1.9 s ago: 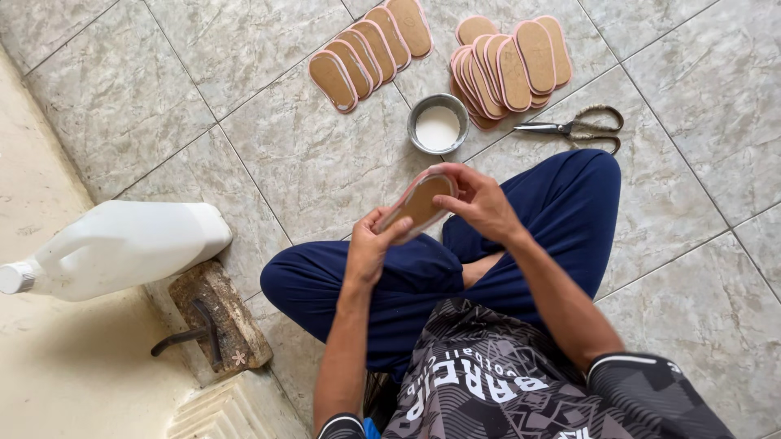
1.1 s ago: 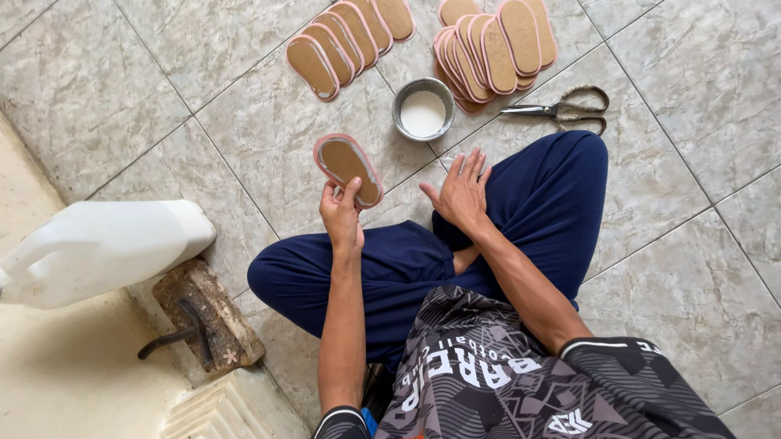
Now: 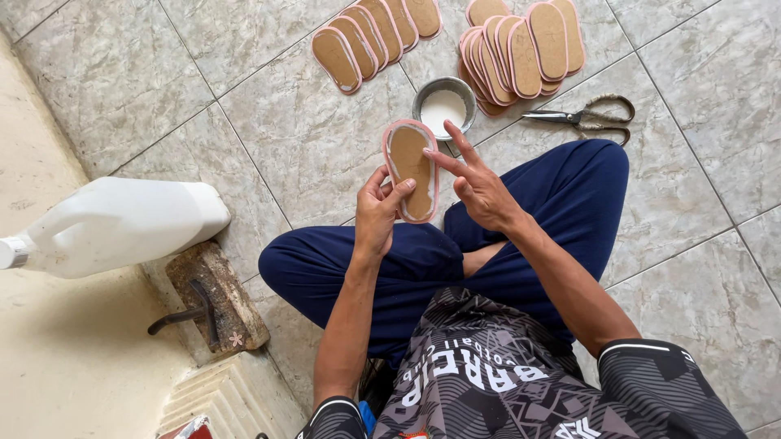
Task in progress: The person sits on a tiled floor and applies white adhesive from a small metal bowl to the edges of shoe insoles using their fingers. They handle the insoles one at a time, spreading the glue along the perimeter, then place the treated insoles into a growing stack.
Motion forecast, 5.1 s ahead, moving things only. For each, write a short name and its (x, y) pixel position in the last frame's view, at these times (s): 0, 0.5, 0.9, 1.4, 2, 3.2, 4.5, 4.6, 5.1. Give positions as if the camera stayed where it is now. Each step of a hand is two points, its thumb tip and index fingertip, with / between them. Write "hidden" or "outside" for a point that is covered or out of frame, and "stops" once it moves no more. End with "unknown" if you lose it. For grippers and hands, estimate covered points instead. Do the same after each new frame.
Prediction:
pink-edged tan insole: (411, 171) (389, 158) (379, 158) (374, 162) (402, 179) (343, 123) (327, 66) stops
pink-edged tan insole: (548, 41) (548, 41) (548, 41) (548, 41) (548, 41) (548, 41) (557, 13) (562, 12) (384, 154)
left hand: (409, 183)/(406, 168) (396, 166)/(385, 149) (387, 166)/(370, 149) (382, 167)/(372, 155) (402, 189)/(398, 181) (344, 132)/(337, 127) (372, 126)/(382, 125) (400, 135)/(392, 106) (385, 162)/(383, 152)
right hand: (461, 184)/(430, 153) (454, 216)/(426, 183) (429, 230)/(420, 185) (420, 231)/(414, 187) (436, 207)/(425, 160) (480, 155)/(460, 146) (542, 42)/(606, 6) (548, 37)/(614, 3) (435, 130)/(446, 106)

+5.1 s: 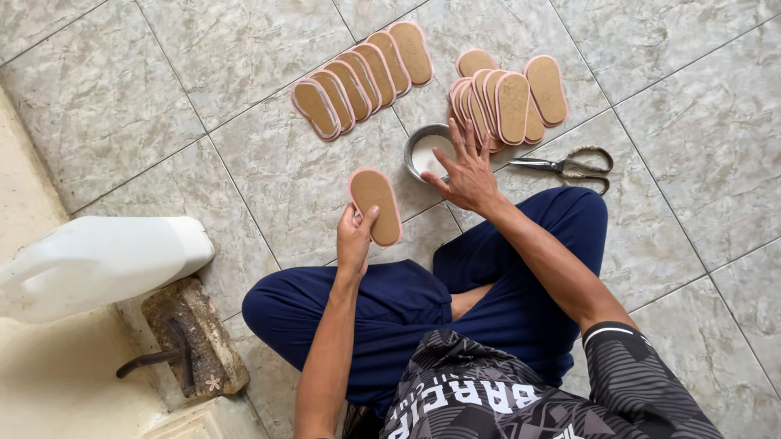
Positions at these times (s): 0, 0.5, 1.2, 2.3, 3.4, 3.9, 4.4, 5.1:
pink-edged tan insole: (375, 206) (388, 210) (414, 205) (393, 206) (424, 254) (408, 227) (376, 203) (377, 208)
left hand: (374, 208)/(372, 197) (392, 213)/(391, 194) (408, 207)/(405, 184) (397, 205)/(382, 189) (417, 237)/(416, 213) (398, 213)/(395, 196) (378, 205)/(372, 188) (380, 207)/(379, 194)
right hand: (424, 178)/(435, 153) (462, 180)/(452, 176) (478, 242)/(433, 216) (451, 225)/(448, 201) (459, 244)/(440, 225) (453, 236)/(436, 218) (436, 183)/(460, 136) (432, 201)/(447, 174)

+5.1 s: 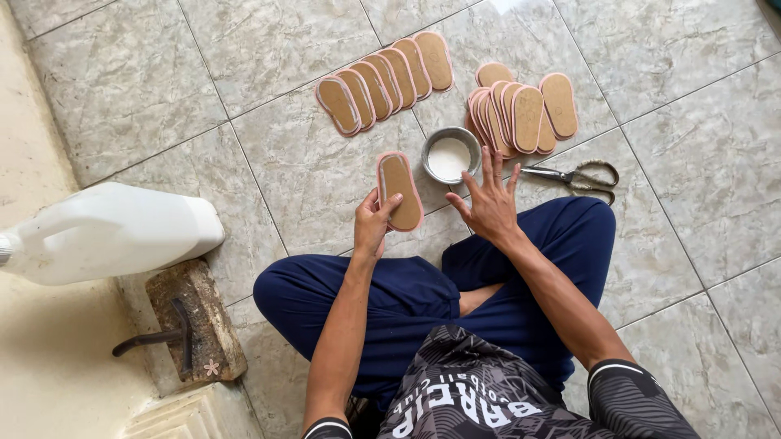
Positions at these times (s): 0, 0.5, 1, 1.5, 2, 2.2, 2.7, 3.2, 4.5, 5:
pink-edged tan insole: (399, 191) (440, 215) (437, 195) (433, 182) (431, 185) (421, 185) (447, 231) (436, 244) (383, 205) (429, 196)
left hand: (397, 197)/(396, 186) (436, 220)/(437, 199) (436, 200)/(437, 183) (428, 188)/(425, 171) (429, 189)/(415, 168) (420, 189)/(402, 168) (441, 230)/(431, 196) (447, 232)/(451, 213) (385, 210)/(380, 199) (427, 201)/(420, 185)
right hand: (447, 196)/(462, 173) (527, 206)/(471, 175) (514, 247)/(464, 217) (493, 251)/(460, 214) (502, 232)/(466, 199) (492, 246)/(461, 211) (475, 222)/(482, 171) (487, 229)/(466, 213) (451, 189)/(467, 165) (477, 203)/(454, 182)

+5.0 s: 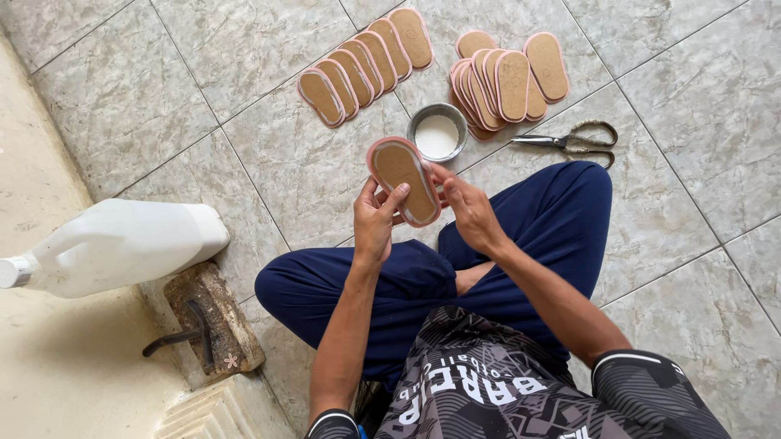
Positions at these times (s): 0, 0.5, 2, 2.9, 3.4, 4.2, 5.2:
pink-edged tan insole: (404, 182) (404, 223) (389, 182) (294, 92) (299, 107) stops
left hand: (402, 187)/(396, 172) (401, 222)/(389, 177) (385, 178)/(380, 167) (270, 73)/(261, 85) (367, 172)/(371, 175) (431, 195)/(433, 180) (421, 210)/(419, 208)
right hand: (448, 184)/(428, 165) (438, 214)/(419, 192) (423, 200)/(417, 174) (482, 169)/(490, 148) (454, 221)/(436, 197) (495, 168)/(526, 129) (494, 175)/(497, 155)

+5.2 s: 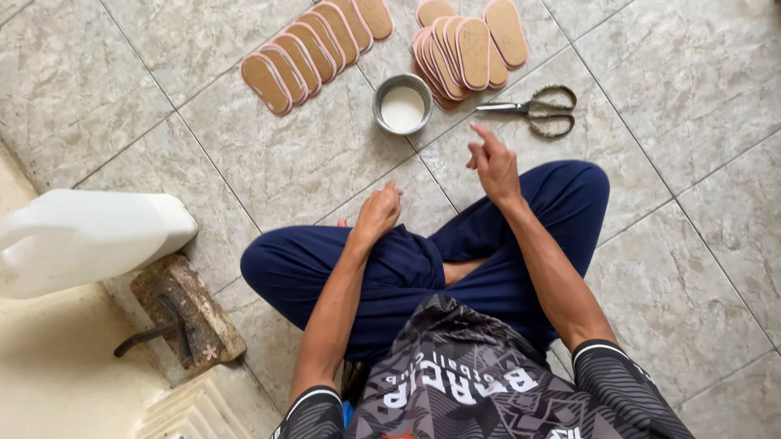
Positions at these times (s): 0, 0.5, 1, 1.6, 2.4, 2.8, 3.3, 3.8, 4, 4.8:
pink-edged tan insole: (475, 52) (472, 56) (357, 158) (363, 141) (404, 168) (415, 167) (533, 195) (587, 245) (598, 257) (549, 210)
left hand: (401, 185)/(399, 183) (363, 162)/(369, 155) (358, 165)/(356, 160) (359, 147)/(358, 137) (402, 170)/(405, 153) (425, 168)/(423, 157) (567, 202)/(576, 190) (628, 259)/(630, 254) (644, 272)/(645, 266) (589, 219)/(590, 212)
right hand: (472, 144)/(473, 124) (463, 69)/(519, 35) (391, 148)/(402, 106) (408, 153)/(421, 132) (475, 153)/(428, 129) (482, 216)/(453, 172) (601, 266)/(591, 224) (646, 321)/(642, 281) (657, 333)/(651, 293) (630, 279)/(626, 229)

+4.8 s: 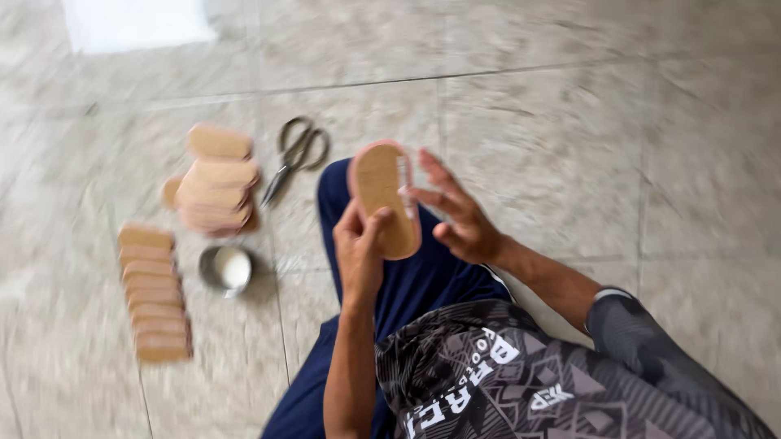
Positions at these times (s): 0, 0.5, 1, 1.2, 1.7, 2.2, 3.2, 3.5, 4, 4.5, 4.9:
pink-edged tan insole: (386, 200) (406, 177) (376, 201) (357, 218) (278, 284) (253, 337) (242, 341) (240, 347) (240, 346) (284, 363) (285, 369)
left hand: (384, 209)/(385, 195) (404, 187)/(403, 171) (377, 209)/(377, 192) (357, 227)/(358, 209) (280, 293)/(280, 278) (252, 347)/(245, 331) (240, 351)/(240, 340) (232, 361)/(235, 344) (244, 357)/(239, 344) (277, 365)/(276, 337) (278, 372)/(277, 341)
right hand: (438, 231)/(405, 191) (473, 232)/(445, 203) (438, 227)/(398, 186) (412, 242)/(376, 206) (350, 325)/(319, 296) (313, 357)/(281, 329) (262, 272)/(264, 245) (251, 313)/(247, 324) (269, 324)/(251, 314) (277, 321)/(249, 323) (272, 329)/(260, 333)

